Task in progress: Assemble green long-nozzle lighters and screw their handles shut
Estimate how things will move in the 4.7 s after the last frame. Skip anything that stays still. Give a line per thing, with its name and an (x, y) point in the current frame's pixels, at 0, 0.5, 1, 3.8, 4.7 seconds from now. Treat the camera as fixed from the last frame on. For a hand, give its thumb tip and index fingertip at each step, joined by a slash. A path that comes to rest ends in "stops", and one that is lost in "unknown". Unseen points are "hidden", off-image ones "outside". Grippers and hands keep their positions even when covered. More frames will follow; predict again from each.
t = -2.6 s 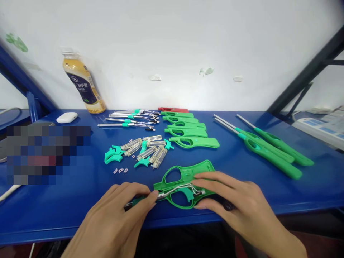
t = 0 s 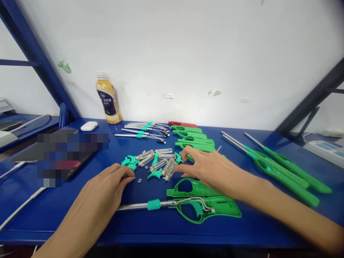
green lighter body with long metal nozzle: (180, 205) (180, 205) (180, 205) hidden (192, 211)
clear fuel tank: (170, 171) (169, 171) (192, 168) (230, 186) (223, 201)
small screwdriver with dark red handle: (218, 150) (206, 147) (214, 182) (261, 213) (244, 221)
tiny pale slotted lever: hidden (133, 177) hidden (215, 178) (211, 201)
left hand: (132, 175)/(132, 179) (134, 174)/(133, 175) (145, 176)/(146, 176) unknown
right hand: (192, 167)/(178, 169) (183, 163)/(174, 166) (204, 166)/(191, 165) (230, 194)/(219, 184) (215, 205)/(210, 200)

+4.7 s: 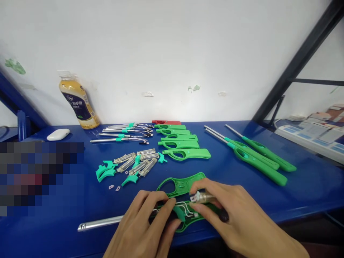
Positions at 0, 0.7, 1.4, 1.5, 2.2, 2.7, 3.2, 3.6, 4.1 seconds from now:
green lighter body with long metal nozzle: (177, 212) (180, 214) (178, 217) (178, 220) (180, 217) stops
clear fuel tank: (204, 197) (201, 211) (190, 210) (188, 208) (180, 198) (181, 195) (182, 198) (183, 197) (195, 207)
small screwdriver with dark red handle: (223, 214) (217, 212) (206, 210) (204, 208) (194, 199) (195, 197) (196, 199) (196, 198) (208, 209)
tiny pale slotted lever: (193, 199) (193, 219) (181, 217) (178, 214) (170, 206) (171, 203) (172, 205) (175, 203) (186, 213)
left hand: (169, 217)/(178, 202) (165, 216)/(177, 206) (163, 216)/(176, 210) (163, 216)/(176, 210) (163, 215)/(176, 206) (161, 215)/(178, 202) (163, 215)/(177, 204) (163, 215)/(176, 205) (159, 218)/(177, 202)
right hand: (196, 203)/(191, 199) (205, 201)/(184, 204) (197, 198)/(177, 196) (195, 197)/(176, 196) (185, 190)/(171, 193) (180, 186)/(170, 189) (180, 187)/(171, 190) (182, 189)/(173, 189) (193, 197)/(182, 197)

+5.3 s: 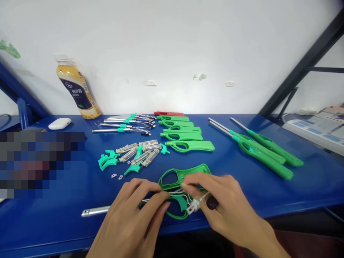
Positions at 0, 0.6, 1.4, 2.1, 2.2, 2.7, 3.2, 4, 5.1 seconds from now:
green lighter body with long metal nozzle: (175, 203) (172, 202) (182, 203) (180, 205) (180, 206) (181, 206) (180, 208) (180, 208) (183, 211)
clear fuel tank: (199, 202) (199, 203) (214, 192) (205, 186) (204, 185) (203, 187) (199, 189) (198, 191) (201, 200)
small screwdriver with dark red handle: (212, 203) (212, 204) (225, 197) (225, 197) (224, 197) (227, 198) (227, 202) (230, 206) (227, 206)
tiny pale slotted lever: (190, 209) (191, 210) (207, 198) (192, 188) (190, 187) (188, 189) hidden hidden hidden
left hand: (159, 200)/(172, 192) (159, 198)/(168, 197) (177, 187)/(188, 182) (176, 187)/(186, 187) (176, 187)/(187, 187) (177, 188)/(188, 187) (174, 191)/(186, 193) (174, 191)/(186, 194) (184, 214)/(187, 201)
right hand: (194, 191)/(184, 190) (192, 190)/(184, 191) (205, 184)/(190, 179) (199, 187)/(197, 190) (196, 188)/(194, 189) (196, 191)/(194, 188) (194, 195)/(190, 189) (197, 196)/(190, 186) (201, 202)/(196, 198)

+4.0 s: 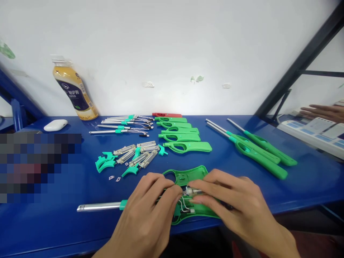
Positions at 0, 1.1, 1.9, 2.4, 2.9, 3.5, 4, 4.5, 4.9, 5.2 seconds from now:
clear fuel tank: (196, 191) (199, 200) (199, 202) (199, 202) (198, 202) (198, 202) (197, 202) (198, 202) (203, 202) (203, 202)
small screwdriver with dark red handle: (227, 206) (224, 206) (226, 213) (225, 212) (225, 211) (227, 214) (227, 216) (228, 215) hidden hidden
left hand: (172, 192)/(184, 195) (182, 215)/(185, 202) (182, 213)/(183, 199) (181, 215)/(174, 199) (181, 214)/(172, 200) (180, 212)/(181, 202) (180, 214)/(185, 203) (179, 213)/(185, 207) (185, 222)/(182, 192) (152, 194)/(169, 175)
right hand: (195, 197)/(188, 187) (199, 203)/(194, 199) (201, 208)/(189, 196) (201, 207)/(188, 194) (200, 208)/(188, 195) (201, 208)/(188, 193) (205, 209)/(185, 195) (203, 212)/(187, 195) (205, 180)/(194, 175) (214, 176)/(202, 171)

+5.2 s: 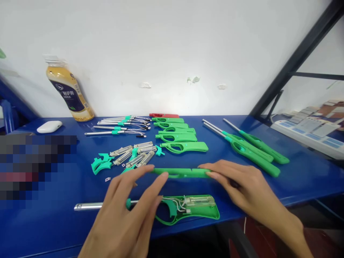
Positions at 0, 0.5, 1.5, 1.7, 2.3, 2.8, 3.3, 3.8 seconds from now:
green lighter body with long metal nozzle: (169, 206) (169, 206) (163, 208) (163, 208) (165, 208) (162, 209) (161, 208) (167, 208)
green handle cover half: (182, 173) (190, 198) (184, 206) (183, 206) (186, 206) (184, 207) (185, 207) (195, 212)
left hand: (149, 195)/(165, 175) (129, 208)/(150, 187) (133, 206)/(156, 191) (132, 206)/(154, 194) (132, 204)/(159, 194) (128, 210)/(150, 192) (135, 209)/(140, 203) (119, 213)/(153, 193)
right hand: (209, 175)/(198, 171) (210, 207)/(201, 184) (202, 213)/(191, 192) (202, 212)/(190, 192) (204, 211)/(192, 191) (207, 214)/(194, 192) (203, 212)/(198, 195) (212, 224)/(201, 194)

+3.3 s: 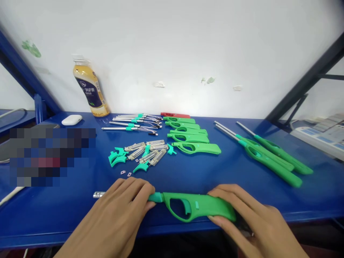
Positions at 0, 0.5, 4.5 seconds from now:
green lighter body with long metal nozzle: (175, 204) (180, 205) (161, 193)
green handle cover half: (199, 206) (209, 212) (184, 189)
left hand: (150, 202)/(153, 197) (135, 204)/(168, 189) (140, 196)/(157, 191)
right hand: (217, 213)/(211, 196) (226, 226)/(215, 196) (260, 174)/(255, 163)

